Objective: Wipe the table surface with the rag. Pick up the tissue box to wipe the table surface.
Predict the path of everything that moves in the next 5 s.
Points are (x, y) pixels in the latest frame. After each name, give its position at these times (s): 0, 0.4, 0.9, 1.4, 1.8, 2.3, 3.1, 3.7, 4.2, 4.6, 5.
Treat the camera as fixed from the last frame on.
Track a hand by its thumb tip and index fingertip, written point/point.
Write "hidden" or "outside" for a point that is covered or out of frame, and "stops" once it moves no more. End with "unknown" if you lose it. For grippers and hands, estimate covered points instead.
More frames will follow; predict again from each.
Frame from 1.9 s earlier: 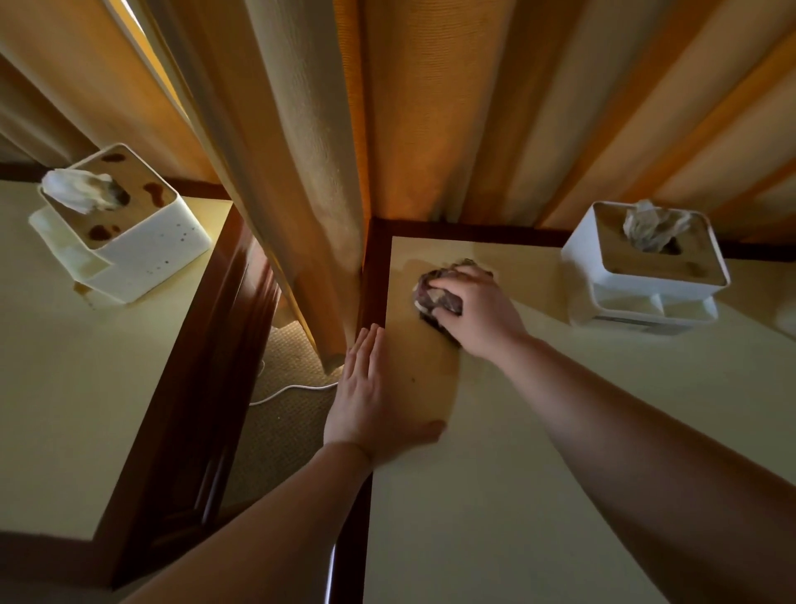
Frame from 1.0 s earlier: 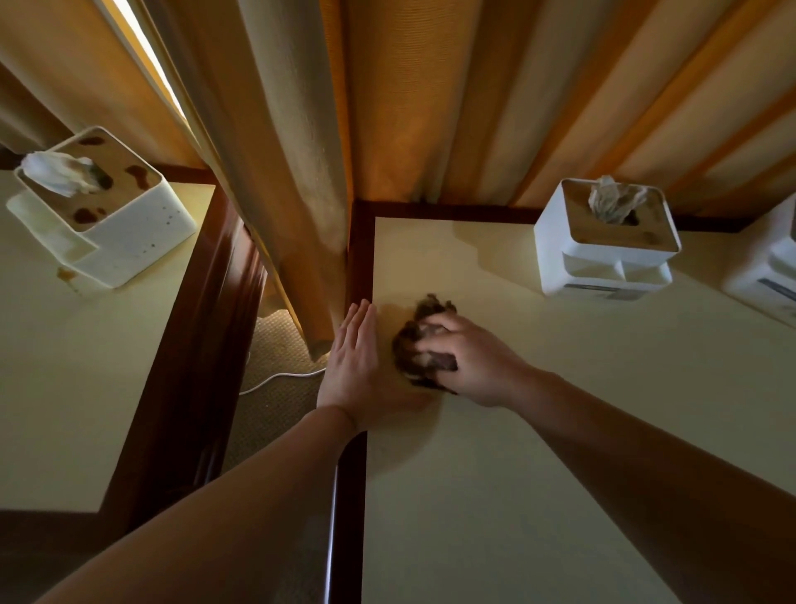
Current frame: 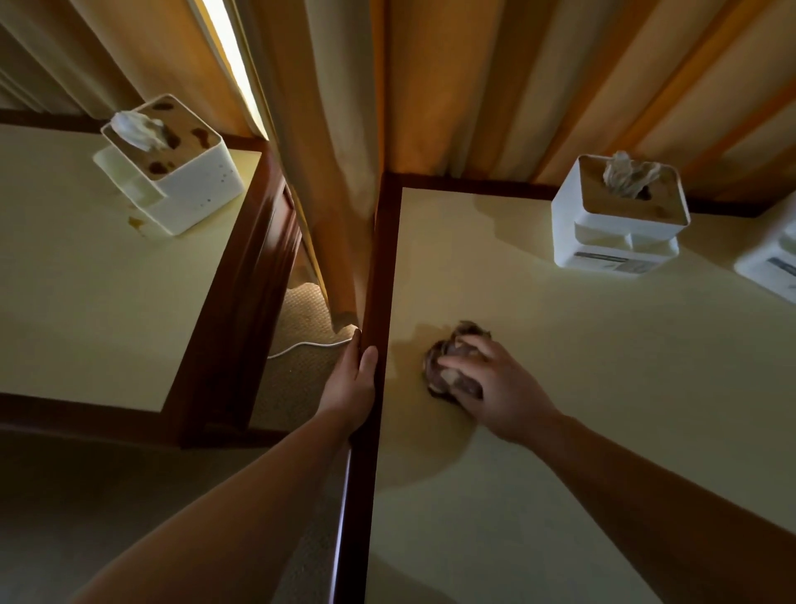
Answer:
brown checkered rag: (451, 365) (419, 383) (432, 309) (503, 283) (435, 202) (406, 259) (473, 378) (478, 384) stops
white tissue box with wooden lid: (619, 215) (619, 215) (619, 215) (619, 215) (619, 215) (619, 215) (619, 215) (619, 215) (617, 214) (561, 203) (473, 207)
left hand: (372, 344)/(365, 325) (379, 342)/(368, 320) (379, 316)/(364, 287) (393, 259)/(369, 234) (386, 263)/(369, 232) (373, 255)/(371, 239) (474, 310)/(443, 261) (593, 282)/(557, 216) (610, 248)/(585, 188) (556, 240)/(528, 182) (481, 247)/(438, 193)
right hand: (452, 385)/(440, 357) (420, 411)/(402, 384) (420, 325)/(419, 298) (489, 275)/(497, 258) (425, 198)/(429, 180) (402, 270)/(394, 248) (491, 375)/(496, 330) (636, 283)/(676, 234) (632, 254)/(665, 212) (576, 246)/(607, 189) (499, 246)/(519, 178)

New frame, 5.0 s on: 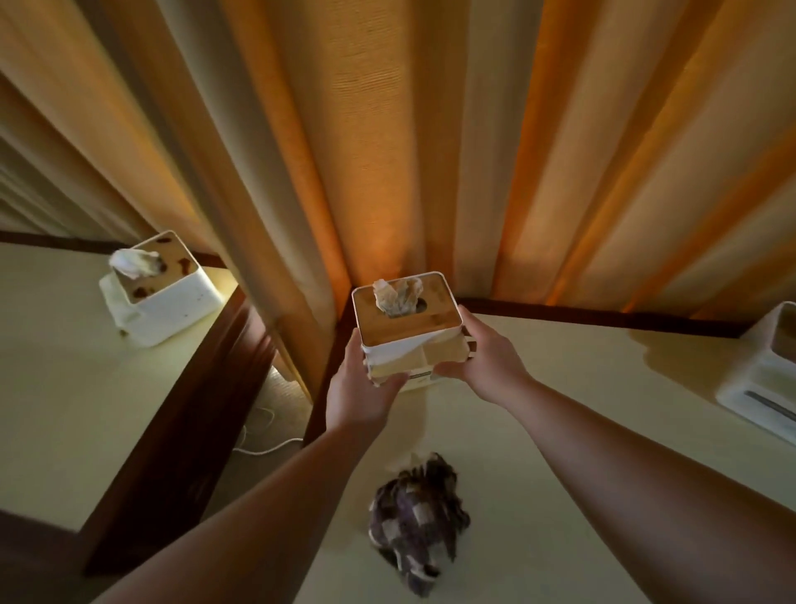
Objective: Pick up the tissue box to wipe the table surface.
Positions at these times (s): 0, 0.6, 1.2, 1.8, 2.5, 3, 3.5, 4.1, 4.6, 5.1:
brown checkered rag: (418, 521) (418, 521) (418, 521) (418, 521) (418, 521) (421, 510) (417, 555) outside outside (41, 433)
left hand: (409, 372)/(367, 320) (376, 293)/(356, 289) (374, 289)/(373, 283) (369, 297)/(372, 281) (375, 412)/(373, 390) (388, 545)/(397, 528) outside/(326, 556) outside outside outside
right hand: (433, 369)/(457, 303) (412, 292)/(426, 269) (407, 282)/(411, 273) (415, 285)/(413, 268) (440, 402)/(440, 378) (403, 565)/(409, 486) outside/(405, 540) outside outside outside

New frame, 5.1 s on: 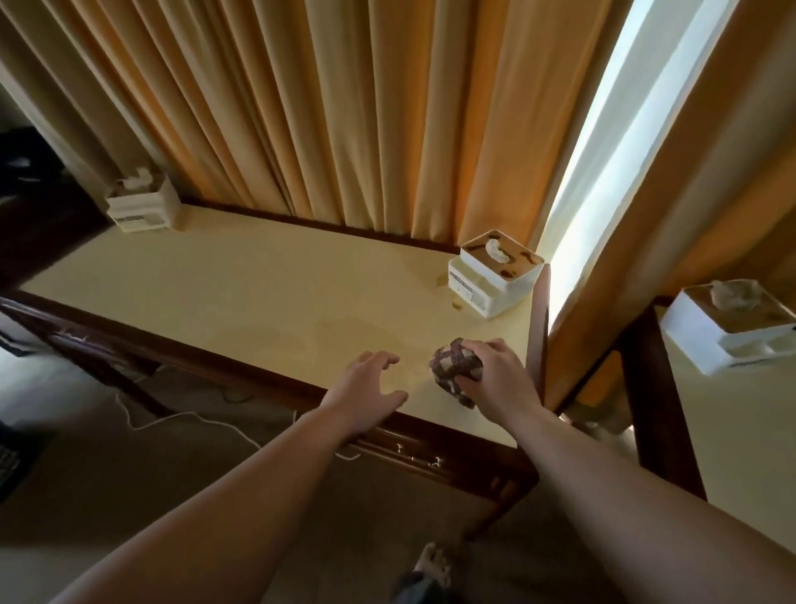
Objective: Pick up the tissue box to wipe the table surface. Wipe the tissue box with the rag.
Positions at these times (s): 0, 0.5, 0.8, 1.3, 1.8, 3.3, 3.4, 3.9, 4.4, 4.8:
brown checkered rag: (458, 370) (461, 391) (461, 391) (461, 391) (461, 391) (461, 391) (461, 391) (461, 391) (461, 391) (458, 381)
white tissue box with stained wooden lid: (495, 273) (495, 273) (495, 273) (493, 270) (495, 270) (350, 265) stops
left hand: (406, 391)/(397, 354) (414, 341)/(413, 317) (438, 304)/(439, 276) (461, 277)/(469, 232) (463, 276)/(481, 234) (333, 290)/(323, 249) (332, 291)/(323, 250) (347, 277)/(334, 237) (409, 344)/(424, 319) (412, 366)/(427, 332)
right hand: (461, 377)/(464, 344) (448, 337)/(463, 323) (470, 308)/(486, 295) (478, 283)/(525, 261) (472, 288)/(529, 269) (350, 292)/(382, 248) (350, 293)/(384, 249) (366, 294)/(397, 259) (446, 343)/(458, 330) (442, 375)/(457, 353)

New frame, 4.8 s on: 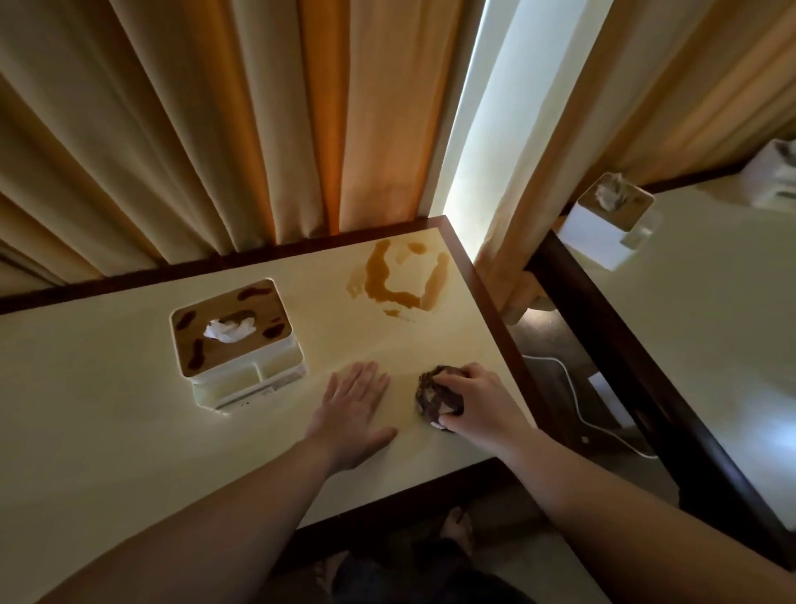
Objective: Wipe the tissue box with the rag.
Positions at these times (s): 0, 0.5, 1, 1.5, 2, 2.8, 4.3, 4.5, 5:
brown checkered rag: (440, 397) (391, 363) (317, 314) (283, 284) (258, 290) (254, 293) (283, 310) (292, 326) (292, 322)
white tissue box with stained wooden lid: (238, 344) (238, 344) (242, 342) (244, 342) (247, 344) (252, 345) stops
left hand: (397, 422)/(385, 367) (343, 390)/(335, 354) (250, 334)/(231, 310) (223, 297)/(222, 287) (232, 312)/(236, 308) (228, 321)/(234, 313) (233, 306)/(232, 297) stops
right hand: (441, 415)/(435, 376) (377, 366)/(379, 340) (296, 319)/(298, 283) (260, 295)/(261, 257) (244, 293)/(226, 270) (244, 284)/(226, 260) (264, 319)/(269, 306) (276, 320)/(273, 310) (277, 327)/(273, 308)

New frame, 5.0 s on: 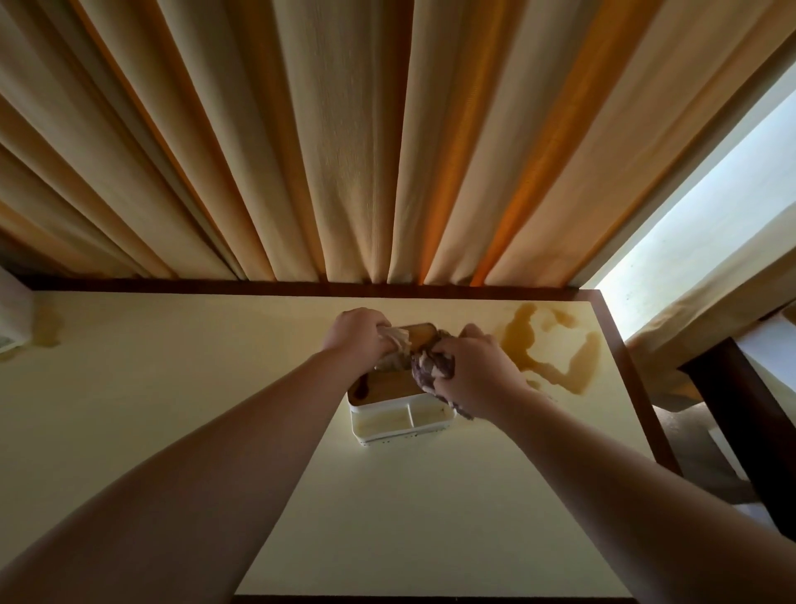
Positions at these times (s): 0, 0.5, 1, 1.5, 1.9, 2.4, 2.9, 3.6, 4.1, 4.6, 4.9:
brown checkered rag: (435, 367) (421, 332) (430, 344) (444, 372) (434, 346) (461, 378) (475, 409) (500, 492) (499, 490) (480, 492) (477, 499)
left hand: (399, 340)/(391, 330) (390, 330)/(391, 326) (401, 340)/(400, 334) (396, 347)/(396, 335) (392, 338)/(395, 334) (414, 339)/(404, 323) (432, 399)/(432, 377) (514, 527)/(496, 447) (517, 525)/(517, 476) (484, 522)/(485, 471) (467, 515)/(477, 474)
right hand: (436, 375)/(433, 353) (423, 336)/(427, 313) (426, 340)/(433, 323) (444, 373)/(443, 340) (429, 345)/(434, 321) (460, 375)/(462, 342) (468, 409)/(471, 374) (521, 535)/(522, 449) (551, 514)/(546, 456) (526, 490)/(517, 438) (495, 463)/(487, 421)

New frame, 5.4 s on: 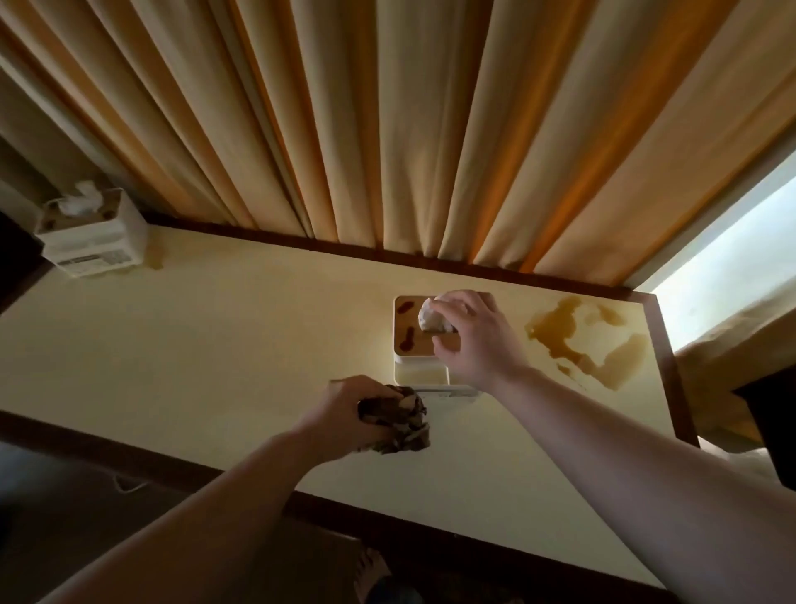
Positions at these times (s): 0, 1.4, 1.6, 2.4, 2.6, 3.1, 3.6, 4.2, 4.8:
brown checkered rag: (397, 418) (418, 311) (411, 332) (410, 334) (410, 329) (411, 322) (412, 308) (395, 337) (351, 338)
left hand: (386, 433)/(398, 399) (414, 315)/(424, 292) (410, 342)/(422, 319) (407, 347)/(419, 325) (409, 334)/(422, 316) (409, 331)/(418, 311) (409, 313)/(418, 290) (392, 354)/(405, 326) (350, 336)/(345, 314)
right hand: (435, 343)/(433, 310) (422, 343)/(450, 293) (423, 349)/(449, 293) (424, 354)/(447, 296) (421, 356)/(447, 296) (420, 354)/(448, 294) (420, 356)/(446, 297) (419, 360)/(442, 301) (408, 366)/(424, 286)

